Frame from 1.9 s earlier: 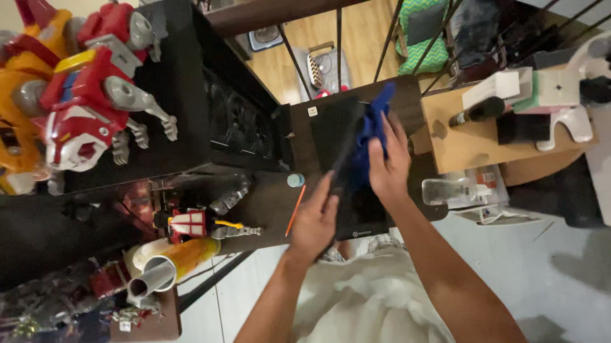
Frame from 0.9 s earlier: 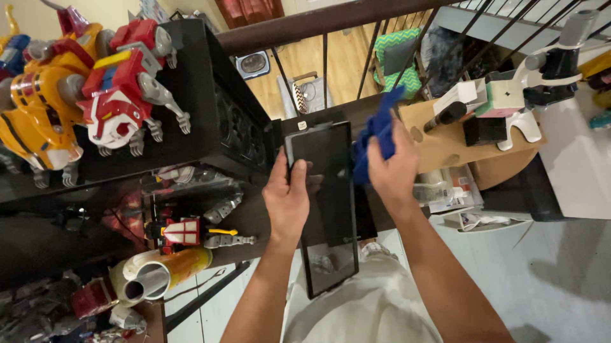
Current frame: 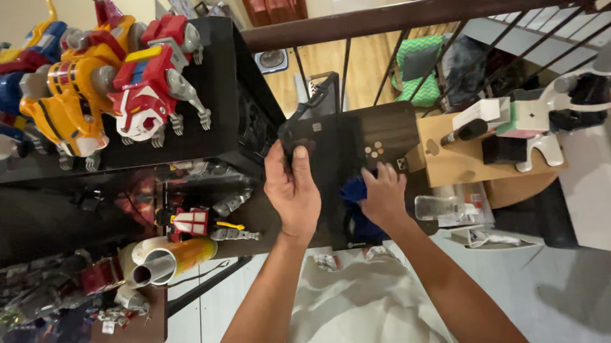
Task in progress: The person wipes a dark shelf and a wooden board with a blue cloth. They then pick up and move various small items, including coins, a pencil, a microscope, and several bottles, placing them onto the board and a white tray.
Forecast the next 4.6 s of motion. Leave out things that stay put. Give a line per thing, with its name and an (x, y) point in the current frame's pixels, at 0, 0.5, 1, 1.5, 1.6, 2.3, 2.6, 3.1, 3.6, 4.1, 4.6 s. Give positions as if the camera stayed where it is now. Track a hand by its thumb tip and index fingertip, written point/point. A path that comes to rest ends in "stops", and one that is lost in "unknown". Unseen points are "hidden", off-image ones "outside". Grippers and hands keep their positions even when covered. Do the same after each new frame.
black framed mesh filter: (310, 143) (281, 106) (263, 104) (257, 86) (253, 85) (244, 98) (255, 119) stops
dark tinted glass panel: (342, 181) (342, 181) (342, 181) (342, 181) (342, 181) (342, 181) (342, 181) (346, 184) (350, 179) (355, 175) (341, 115)
blue cloth: (365, 205) (369, 186) (369, 186) (369, 186) (369, 186) (369, 186) (369, 186) (371, 196) (371, 190) (368, 118) (355, 190)
left hand: (300, 153)/(289, 139) (266, 146)/(251, 143) (255, 135)/(241, 137) (247, 131)/(236, 135) (250, 130)/(238, 133) (256, 151)/(230, 142) (314, 201)/(311, 197) (340, 205)/(323, 198) (343, 192)/(334, 180) (350, 197)/(347, 173) (332, 153)/(326, 131)
right hand: (362, 197)/(363, 169) (294, 190)/(294, 159) (273, 188)/(273, 154) (260, 162)/(259, 128) (254, 160)/(249, 130) (260, 166)/(258, 142) (309, 196)/(308, 172) (362, 195)/(357, 188) (362, 184)/(362, 175) (348, 123)/(356, 93) (367, 136)/(362, 140)

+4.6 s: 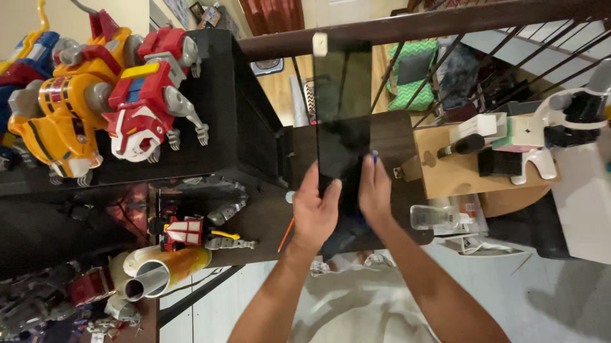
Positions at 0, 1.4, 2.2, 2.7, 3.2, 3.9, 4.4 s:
dark tinted glass panel: (344, 138) (346, 174) (407, 192) (417, 218) (421, 245) (429, 235) (441, 251)
blue cloth: (358, 214) (347, 241) (335, 244) (348, 238) (419, 234) (488, 268) (375, 202)
left hand: (337, 181)/(330, 159) (317, 198)/(309, 174) (376, 221)/(353, 197) (335, 244)/(337, 228) (422, 241)/(425, 213) (475, 303)/(473, 268) (378, 188)/(372, 186)
right hand: (370, 159)/(363, 161) (369, 143)/(325, 143) (436, 225)/(437, 199) (453, 276)/(464, 242) (454, 314)/(467, 281) (468, 313)/(471, 287) (461, 315)/(480, 279)

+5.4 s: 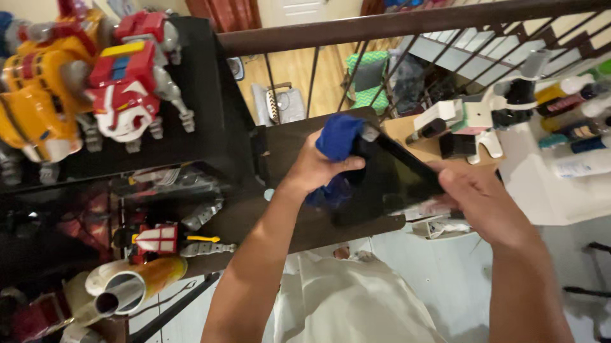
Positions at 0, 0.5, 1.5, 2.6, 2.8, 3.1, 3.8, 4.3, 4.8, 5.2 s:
dark tinted glass panel: (382, 176) (391, 192) (394, 179) (305, 142) (293, 140) (276, 138) (214, 127) (208, 131) (206, 138) (213, 138)
blue cloth: (336, 152) (435, 180) (293, 200) (288, 206) stops
left hand: (363, 164)/(357, 131) (435, 220)/(422, 158) (326, 185)/(306, 155) (293, 182)/(284, 167) (278, 181)/(271, 167) (265, 176)/(259, 164) (229, 181)/(208, 183) (202, 163)/(184, 156) (212, 167)/(195, 167) (241, 176)/(223, 180)
right hand: (447, 170)/(425, 167) (463, 197)/(430, 196) (453, 193)/(466, 197) (338, 100)/(323, 70) (321, 98)/(306, 66) (294, 91)/(283, 62) (199, 66)/(208, 52) (193, 84)/(185, 65) (195, 99)/(193, 87) (206, 75)/(189, 75)

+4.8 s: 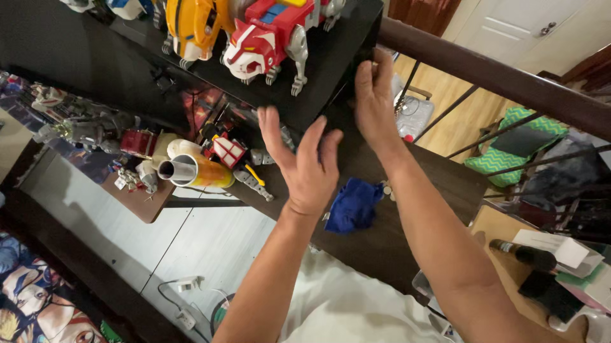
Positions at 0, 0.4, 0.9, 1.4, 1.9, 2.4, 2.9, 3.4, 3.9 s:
dark tinted glass panel: (344, 100) (348, 105) (348, 94) (345, 84) (341, 76) (348, 67) (357, 73) (353, 120) (358, 127)
left hand: (333, 131)/(322, 124) (346, 154)/(332, 148) (340, 131)/(331, 126) (332, 125)/(321, 128) (329, 102)/(290, 85) (331, 95)/(296, 83) (341, 108)/(287, 94) (345, 150)/(303, 134) (350, 155)/(341, 149)
right hand: (363, 62)/(367, 48) (390, 47)/(371, 35) (389, 34)/(371, 23) (384, 33)/(375, 35) (379, 21)/(379, 8) outside/(359, 7) (407, 38)/(386, 27) (358, 138)/(347, 137) (359, 146)/(353, 139)

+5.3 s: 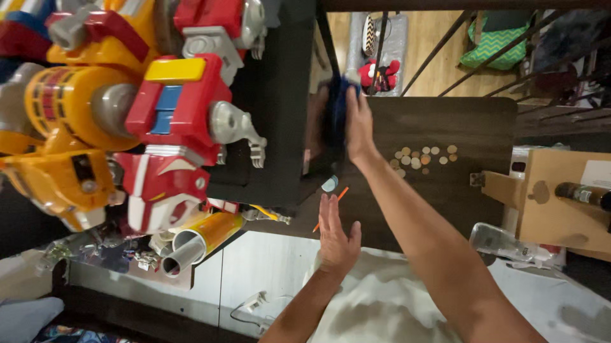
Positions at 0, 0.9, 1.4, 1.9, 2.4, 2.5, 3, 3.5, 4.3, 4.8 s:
blue cloth: (339, 114) (453, 210) (442, 232) stops
bunch of coins: (420, 158) (420, 158) (428, 156) (396, 168) (373, 200) (372, 202) (369, 210) (394, 167) (376, 178) (353, 246)
left hand: (356, 224)/(331, 197) (390, 218)/(390, 214) (396, 235)/(399, 238) (358, 248)/(382, 254) (345, 243)/(369, 244) (342, 242)/(366, 242) (335, 239)/(363, 248) (340, 241)/(358, 246) (347, 241)/(364, 243) (341, 241)/(360, 243)
right hand: (352, 90)/(344, 83) (443, 222)/(452, 197) (456, 170)/(459, 145) (405, 200)/(388, 190) (381, 246)/(358, 229) (374, 250)/(356, 233) (363, 234)/(350, 226) (350, 286)/(332, 274) (392, 188)/(376, 173) (364, 254)/(349, 243)

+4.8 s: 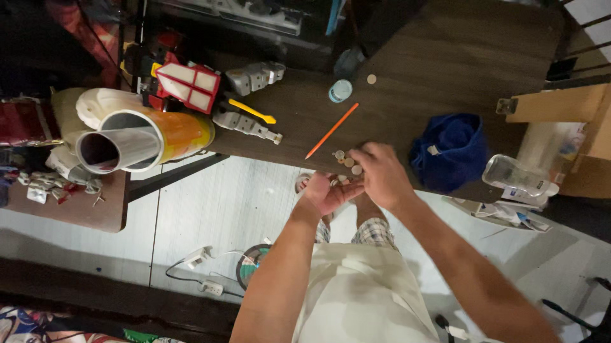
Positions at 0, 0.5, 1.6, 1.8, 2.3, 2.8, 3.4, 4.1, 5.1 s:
bunch of coins: (347, 167) (342, 170) (340, 194) (332, 200) (206, 193) (19, 184) hidden hidden hidden
left hand: (333, 161)/(354, 166) (332, 164)/(349, 166) (335, 183)/(350, 187) (335, 180)/(345, 182) (263, 207)/(269, 204) outside/(14, 161) outside (253, 219)/(279, 178) outside
right hand: (367, 168)/(354, 153) (365, 183)/(360, 160) (369, 143)/(363, 123) (341, 204)/(331, 189) (245, 220)/(234, 208) outside outside (274, 192)/(267, 113) outside

